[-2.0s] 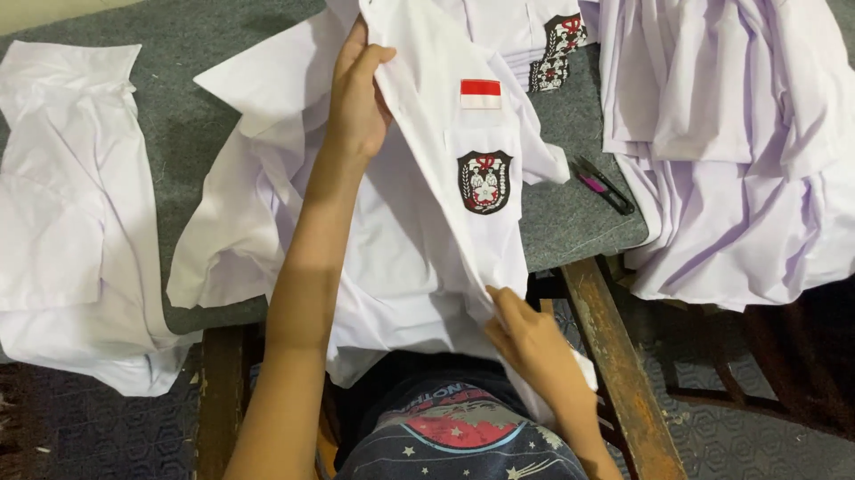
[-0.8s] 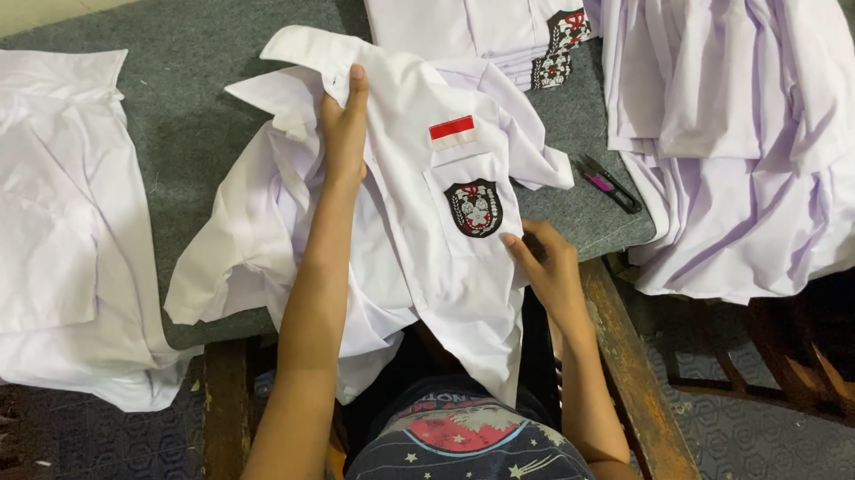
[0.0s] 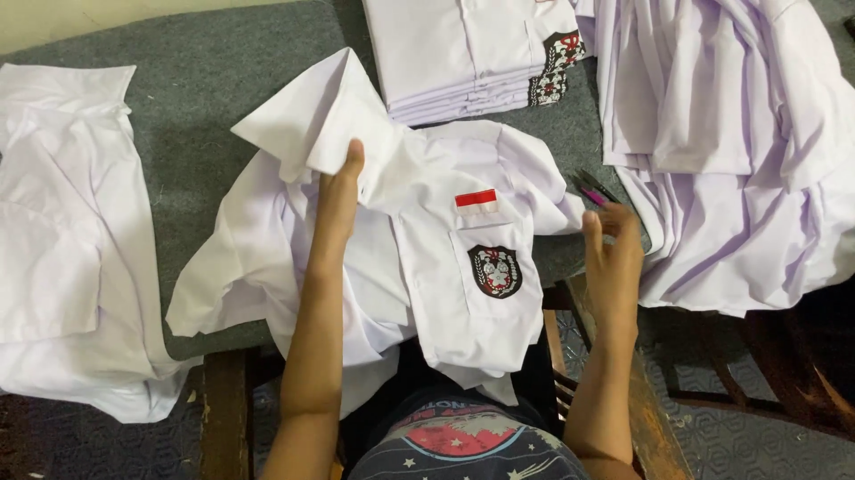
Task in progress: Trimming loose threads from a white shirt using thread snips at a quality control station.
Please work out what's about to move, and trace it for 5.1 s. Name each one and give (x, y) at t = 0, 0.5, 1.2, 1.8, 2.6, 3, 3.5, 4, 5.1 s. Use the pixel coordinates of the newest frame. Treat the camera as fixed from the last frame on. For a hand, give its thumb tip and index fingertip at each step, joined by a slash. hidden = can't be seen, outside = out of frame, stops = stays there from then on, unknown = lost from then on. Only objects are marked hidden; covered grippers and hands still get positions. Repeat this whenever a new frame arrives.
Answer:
white short-sleeved shirt with badge: (394, 227) (397, 235) (407, 227) (405, 222) (394, 238) (381, 244) (354, 252) (362, 252) (364, 249)
left hand: (358, 138)/(339, 130) (322, 176)/(301, 171) (319, 170)/(306, 152) (359, 148)/(347, 143) (321, 219)/(297, 193) (155, 282)/(156, 286) (107, 288)/(111, 299) (148, 295)/(123, 278) (167, 218)/(143, 182)
right hand: (580, 215)/(596, 215) (622, 228)/(643, 240) (662, 200)/(688, 192) (607, 215)/(598, 223) (561, 211)/(578, 196) (342, 248)/(331, 230) (322, 223)/(331, 200) (344, 216)/(334, 180) (348, 219)/(336, 188)

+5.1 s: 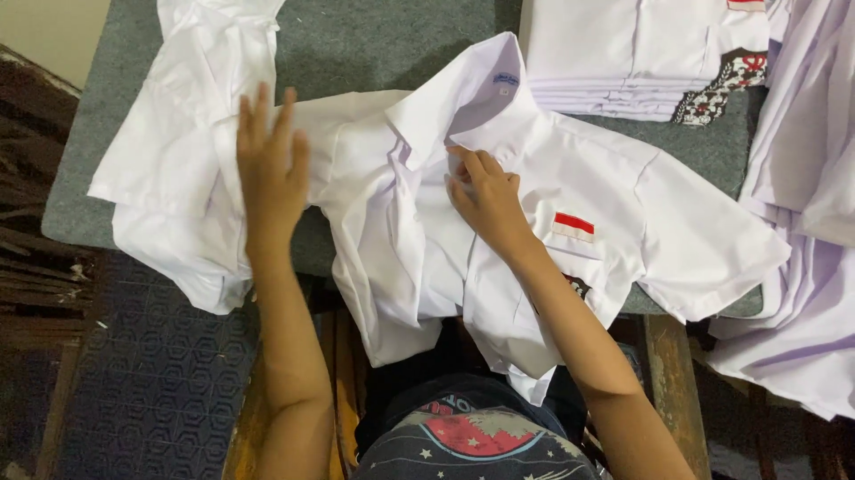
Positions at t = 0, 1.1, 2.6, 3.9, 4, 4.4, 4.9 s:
white short-sleeved shirt with badge: (457, 220) (495, 212) (473, 231) (481, 182) (481, 180) (480, 180) (478, 171)
black and pink thread snips: hidden (783, 270) (482, 210) (525, 127) (526, 128) (536, 132) (545, 115)
left hand: (296, 136)/(284, 97) (662, 272)/(705, 238) (401, 138)/(398, 130) (490, 74)/(490, 94) (489, 75)/(494, 73) (489, 83)/(496, 77) (491, 85)/(486, 85)
right hand: (452, 186)/(449, 153) (700, 269)/(710, 262) (472, 212)/(470, 197) (485, 118)/(497, 97) (488, 118)/(497, 102) (494, 119)/(497, 116) (501, 101)/(502, 107)

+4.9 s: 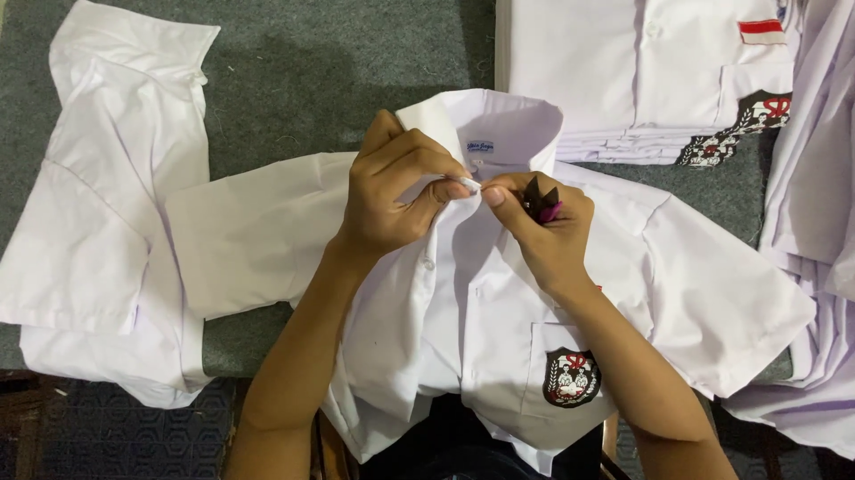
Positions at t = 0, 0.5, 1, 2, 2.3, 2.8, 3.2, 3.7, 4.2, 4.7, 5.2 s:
white short-sleeved shirt with badge: (465, 273) (469, 273) (471, 273) (476, 274) (477, 272) (477, 273) (478, 273) (478, 274) (477, 275) (479, 274) (485, 290)
black and pink thread snips: (542, 203) (541, 200) (523, 190) (503, 213) (503, 214) (503, 213) (504, 214) (509, 213) (548, 197) (575, 179) outside
left hand: (474, 186)/(467, 182) (478, 187)/(469, 185) (455, 176)/(446, 174) (464, 184)/(459, 186) (467, 186)/(460, 188) (473, 186)/(461, 189) (474, 189)/(464, 189) (467, 185)/(462, 186) (485, 191)/(469, 189) (482, 185)/(468, 186) (436, 171)/(447, 181)
right hand: (486, 185)/(487, 189) (493, 186)/(490, 192) (534, 203)/(491, 165) (477, 223)/(487, 191) (476, 224)/(486, 192) (478, 220)/(487, 193) (480, 220)/(488, 194) (487, 218)/(495, 194) (494, 204)/(493, 186) (541, 163)/(528, 173) (819, 132)/(854, 138)

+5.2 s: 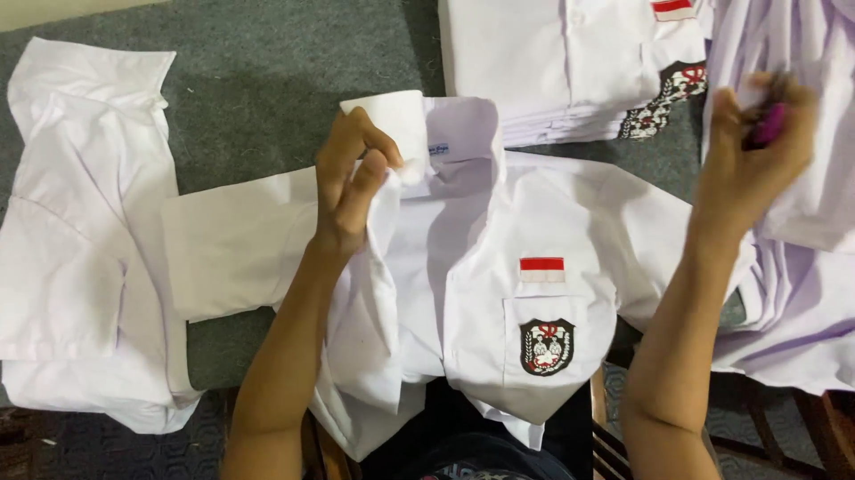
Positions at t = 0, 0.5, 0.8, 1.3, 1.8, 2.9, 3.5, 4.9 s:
white short-sleeved shirt with badge: (441, 260) (443, 278) (450, 278) (458, 284) (458, 286) (449, 271) (458, 270) (466, 286)
black and pink thread snips: (767, 117) (503, 214) (576, 208) (581, 218) (587, 222) (596, 239) (670, 226) (601, 310)
left hand: (380, 155)/(397, 167) (434, 179)/(423, 179) (431, 175)/(467, 181) (511, 250)/(492, 239) (489, 222)/(484, 224) (302, 96)/(320, 120) (408, 216)/(421, 200) (543, 206)/(537, 209)
right hand: (725, 92)/(751, 94) (470, 218)/(493, 191) (534, 202)/(534, 211) (535, 208)/(533, 218) (541, 214)/(538, 214) (573, 228)/(574, 254) (648, 213)/(641, 239) (563, 304)/(570, 323)

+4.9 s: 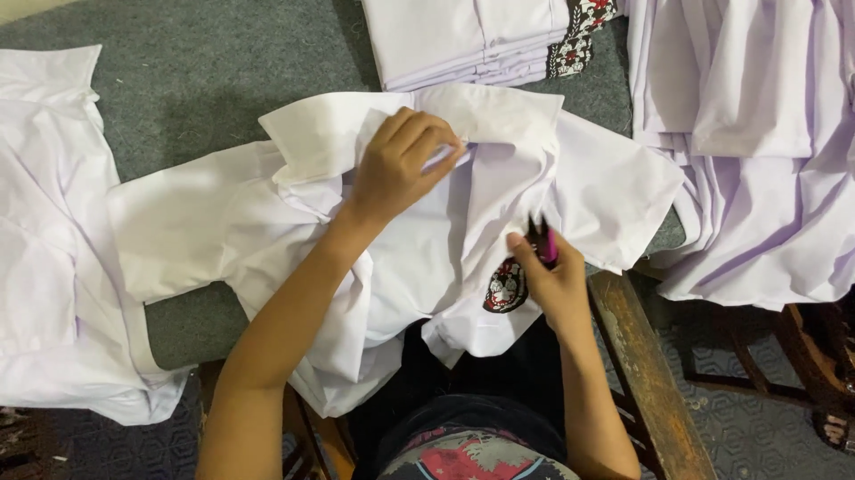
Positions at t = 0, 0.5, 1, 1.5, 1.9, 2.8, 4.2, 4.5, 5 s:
black and pink thread snips: (542, 243) (596, 228) (585, 228) (575, 237) (581, 241) (567, 292) (512, 336) stops
left hand: (465, 142)/(459, 146) (530, 236)/(511, 222) (494, 286)/(497, 267) (491, 280)/(485, 280) (475, 285)/(471, 285) (484, 296)/(481, 295) (480, 301)/(485, 299) stops
right hand: (507, 242)/(516, 260) (565, 223)/(564, 228) (549, 216)/(547, 216) (541, 224)/(540, 226) (544, 231)/(542, 232) (581, 276)/(538, 277) (513, 325)/(478, 323) (517, 317)/(502, 342) (511, 324)/(503, 363)

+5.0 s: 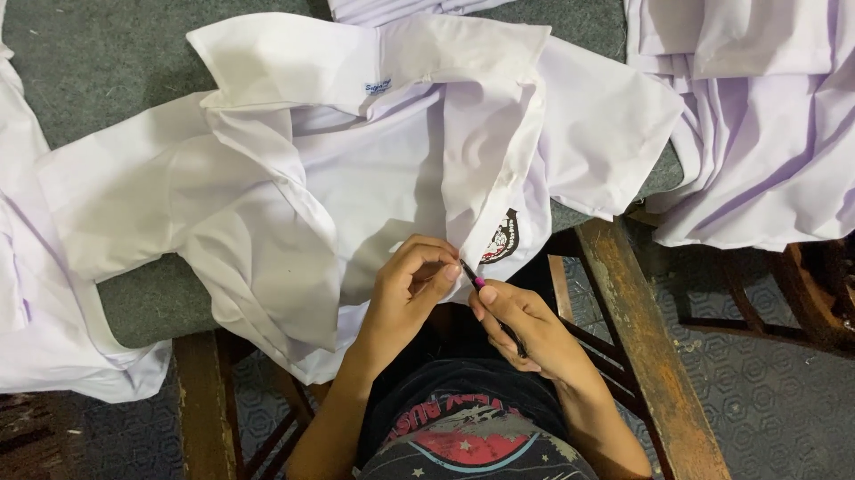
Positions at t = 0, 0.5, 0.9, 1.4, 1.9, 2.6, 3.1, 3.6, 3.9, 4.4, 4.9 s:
black and pink thread snips: (488, 296) (503, 302) (517, 296) (525, 281) (512, 280) (515, 283) (524, 280) (529, 280) (520, 339) (490, 331) (487, 327)
left hand: (456, 266)/(457, 265) (450, 264)/(452, 264) (445, 263)/(450, 262) (449, 270)/(456, 260) (460, 274)/(471, 271) (452, 260)/(462, 269) (468, 271)/(458, 275) (470, 282)/(469, 279) (464, 289)/(460, 279) (458, 287)/(455, 277) (456, 286)/(453, 278)
right hand: (486, 286)/(479, 327) (506, 290)/(471, 310) (537, 283)/(484, 296) (534, 286)/(501, 262) (478, 288)/(479, 286) (476, 291)/(476, 284) (488, 290)/(491, 284) (500, 285)/(497, 280) (525, 315)/(507, 353) (490, 304)/(487, 358) (487, 299)/(474, 342)

